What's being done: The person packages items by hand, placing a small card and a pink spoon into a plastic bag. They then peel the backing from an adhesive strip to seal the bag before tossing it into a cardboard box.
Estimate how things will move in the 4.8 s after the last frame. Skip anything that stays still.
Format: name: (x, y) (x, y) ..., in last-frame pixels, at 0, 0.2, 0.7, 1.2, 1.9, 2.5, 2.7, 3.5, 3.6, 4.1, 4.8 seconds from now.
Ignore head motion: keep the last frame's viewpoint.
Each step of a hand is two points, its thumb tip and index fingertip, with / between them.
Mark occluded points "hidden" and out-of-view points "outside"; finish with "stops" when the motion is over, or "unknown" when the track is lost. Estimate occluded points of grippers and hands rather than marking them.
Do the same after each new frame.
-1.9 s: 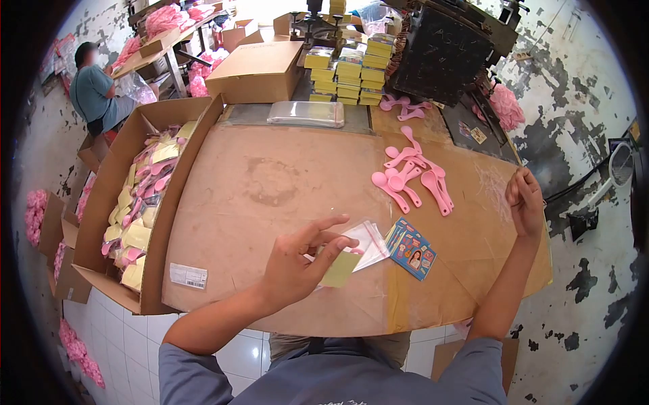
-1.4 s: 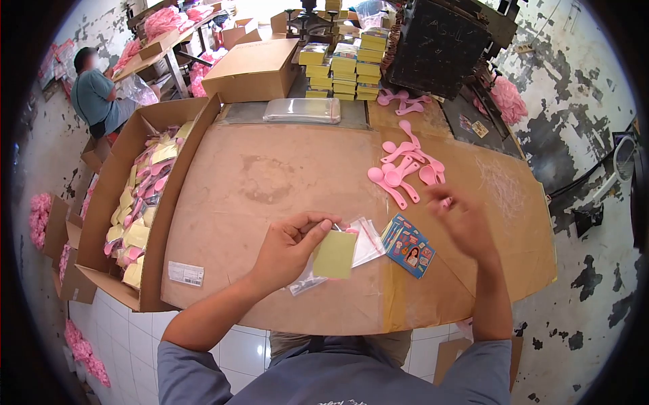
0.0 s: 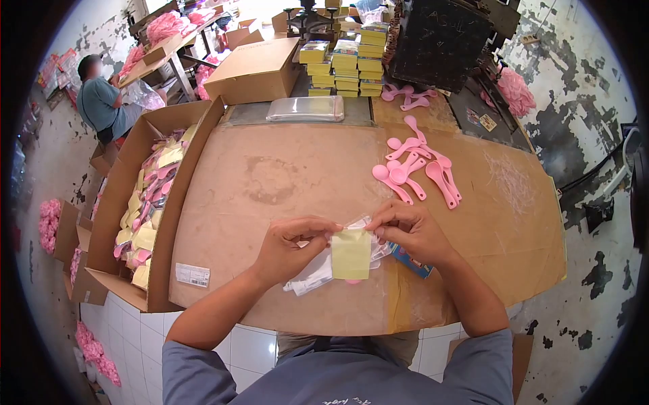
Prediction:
clear bag packed with card and pink spoon: (351, 254) (351, 255) (346, 246) (236, 147) hidden hidden hidden hidden hidden hidden hidden
clear plastic bag: hidden hidden hidden (330, 256) (340, 254) (326, 271) (330, 271) stops
blue picture card with yellow back: (411, 262) (411, 262) (411, 262) (411, 262) (418, 249) (393, 234) (381, 246) (346, 258) (336, 270) (331, 263) (332, 266)
pink plastic spoon: (440, 182) (440, 182) (440, 182) (440, 182) (440, 182) (440, 182) (440, 182) (440, 182) (440, 182) (434, 180) (373, 245)
left hand: (327, 236)/(337, 227) (329, 235)/(336, 227) (327, 229)/(331, 216) (237, 175)/(246, 164) (337, 239)/(332, 229) (348, 244)/(350, 247) (351, 250)/(354, 249) (351, 260)/(355, 248) (349, 260)/(354, 247) (344, 247)/(350, 234) (346, 253)/(353, 239)
right hand: (378, 233)/(369, 229) (375, 234)/(369, 229) (363, 250)/(356, 222) (401, 223)/(398, 201) (420, 238)/(420, 228) (393, 228)/(392, 211) (383, 239)/(381, 224) (371, 252)/(372, 244) (373, 253)/(373, 244) (445, 192)/(446, 184) (404, 228)/(401, 225)

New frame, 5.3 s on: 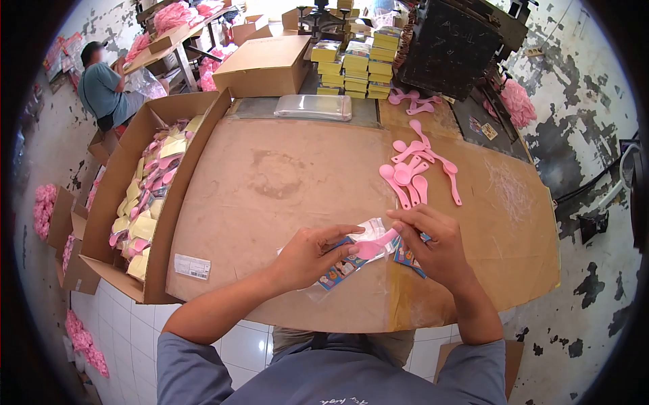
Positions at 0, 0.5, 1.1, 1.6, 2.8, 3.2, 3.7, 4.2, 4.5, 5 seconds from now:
clear plastic bag: (343, 265) (342, 268) (342, 264) (355, 266) (346, 259) (348, 260) (358, 252) (363, 256) (358, 257) (358, 253)
blue picture card with yellow back: (340, 265) (349, 263) (341, 271) (355, 275) (346, 263) (348, 263) (358, 254) (362, 258) (358, 257) (358, 253)
pink plastic spoon: (377, 245) (344, 266) (338, 278) hidden (342, 288) (346, 287) (356, 275) (362, 281) stops
left hand: (355, 250)/(362, 232) (357, 246)/(366, 236) (351, 243)/(365, 225) (361, 259)/(368, 234) (339, 231)/(344, 206) (338, 223)/(344, 205) (343, 234)/(350, 223) (342, 241)/(353, 232) (340, 232)/(349, 228) (340, 233)/(348, 224)
right hand: (397, 228)/(393, 211) (381, 241)/(357, 216) (373, 267)/(377, 254) (370, 247)/(372, 222) (526, 191)/(526, 180) (463, 213)/(464, 184) (370, 237)/(362, 223) (383, 234)/(373, 229) (379, 237)/(372, 232) (375, 244)/(367, 227)

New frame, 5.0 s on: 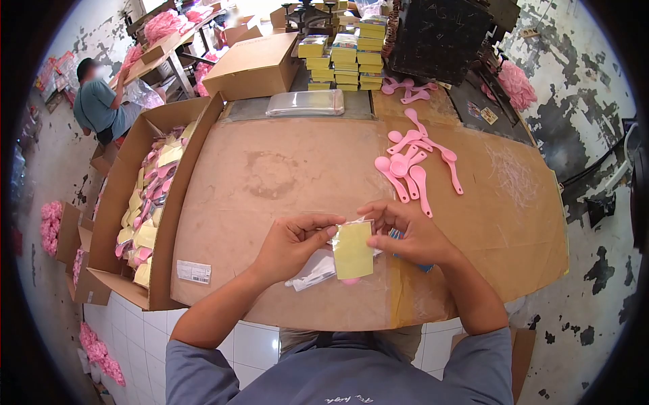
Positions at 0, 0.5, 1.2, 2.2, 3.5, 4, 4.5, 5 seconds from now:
clear plastic bag: (353, 250) (289, 176) hidden hidden hidden hidden hidden hidden
blue picture card with yellow back: (353, 250) (286, 174) hidden hidden hidden hidden hidden hidden
pink plastic spoon: (351, 280) (324, 197) hidden hidden hidden hidden hidden hidden
clear plastic bag: hidden (331, 252) (344, 251) (330, 261) (347, 258) (341, 255) (345, 262) (346, 261)
blue picture card with yellow back: (414, 247) (414, 247) (418, 245) (389, 218) (360, 250) (345, 248) (347, 262) (341, 264)
pink plastic spoon: (422, 188) (422, 188) (422, 188) (422, 188) (422, 188) (422, 188) (422, 188) (432, 179)
left hand: (333, 231)/(342, 221) (281, 195)/(282, 176) (337, 239)/(334, 229) (340, 231)/(345, 231) (348, 242)/(350, 237) (348, 240)/(348, 231) (354, 254)/(360, 240) (348, 245)/(356, 234)
right hand: (370, 240)/(362, 223) (401, 218)/(397, 200) (426, 238)/(425, 226) (401, 222)/(402, 203) (380, 256)/(373, 236) (376, 251)/(372, 231) (377, 257)/(373, 243) (429, 194)/(432, 186)

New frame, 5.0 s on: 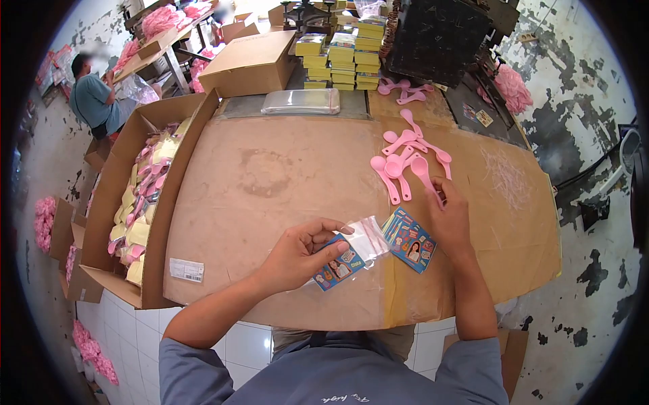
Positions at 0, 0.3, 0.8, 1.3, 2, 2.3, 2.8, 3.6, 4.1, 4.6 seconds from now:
clear plastic bag: (341, 260) (337, 256) (341, 271) (327, 290) (331, 272) (324, 277) (318, 269) (327, 261) (350, 246) (350, 246)
blue picture card with yellow back: (336, 263) (333, 261) (335, 276) (324, 298) (332, 278) (324, 287) (318, 274) (327, 264) (350, 249) (350, 250)
pink plastic spoon: (427, 180) (389, 225) (365, 258) (321, 297) hidden hidden hidden hidden (356, 219) (361, 218)
left hand: (343, 244)/(350, 233) (342, 246)/(348, 232) (348, 259)/(354, 247) (345, 259)/(360, 244) (351, 260)/(351, 221) (346, 261)/(342, 219) (338, 254)/(342, 219) (335, 230)/(340, 224) (341, 226)/(346, 216) (334, 225)/(340, 218)
right hand: (424, 195)/(426, 186) (406, 227)/(400, 219) (384, 254)/(367, 225) (365, 270)/(353, 257) (359, 235)/(359, 219) (348, 236)/(343, 216) (447, 193)/(450, 197) (440, 219)/(442, 190) (363, 221)/(358, 213) (370, 222)/(362, 219)

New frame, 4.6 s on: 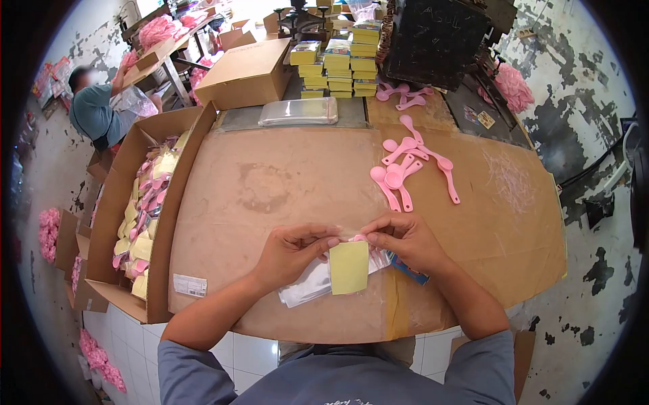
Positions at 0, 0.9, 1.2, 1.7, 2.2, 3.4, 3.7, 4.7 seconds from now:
clear plastic bag: (349, 263) (350, 263) (349, 258) (342, 243) (147, 160) hidden hidden hidden
blue picture card with yellow back: (349, 267) (350, 266) (349, 260) (342, 243) (147, 160) hidden hidden hidden
pink plastic spoon: (358, 239) (357, 237) (357, 230) (347, 210) hidden hidden hidden hidden
blue picture card with yellow back: (413, 259) (413, 259) (413, 259) (413, 259) (413, 259) (413, 259) (380, 237) (341, 266)
left hand: (333, 242)/(340, 234) (331, 244)/(336, 237) (330, 242)/(335, 230) (329, 242)/(330, 240) (239, 174)/(244, 158) (330, 249)/(328, 243) (325, 243)/(321, 227) (340, 258)/(343, 230)
right hand: (369, 238)/(361, 235) (368, 251)/(362, 231) (364, 259)/(357, 224) (377, 236)/(372, 223) (452, 199)/(449, 197) (412, 237)/(410, 229) (392, 231)/(387, 222) (366, 260)/(362, 245)

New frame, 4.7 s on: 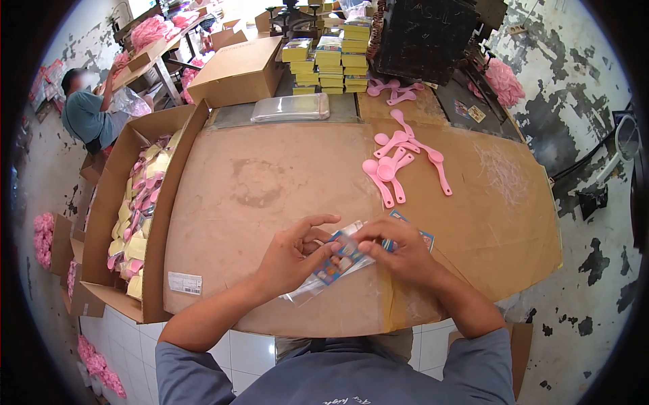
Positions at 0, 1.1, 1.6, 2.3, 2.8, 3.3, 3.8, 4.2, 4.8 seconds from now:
clear plastic bag: (324, 268) (331, 262) (327, 262) (318, 267) (311, 251) (313, 263) (303, 265) (309, 265) (323, 264)
blue picture card with yellow back: (336, 258) (327, 265) (325, 261) (320, 266) (313, 248) (317, 262) (310, 265) (317, 265) (329, 266)
pink plastic spoon: hidden hidden (420, 116) (415, 127) (358, 209) (352, 230) (304, 259) (318, 259) (305, 287)
bunch of pink plastic spoons: (393, 91) (395, 93) (395, 143) (388, 156) stops
left hand: (335, 248)/(337, 221) (328, 248)/(333, 231) (331, 246)/(335, 229) (327, 242)/(330, 230) (316, 228)/(319, 207) (322, 237)/(330, 225) (318, 236)/(332, 228) (313, 238)/(328, 216) (326, 247)/(337, 230)
right hand: (361, 250)/(357, 235) (378, 100)/(378, 86) (395, 162)/(388, 141) (420, 133)/(414, 118) (369, 214)/(362, 200) (362, 228)/(356, 219) (337, 230)/(301, 207) (328, 241)/(326, 235) (332, 224)/(330, 213)

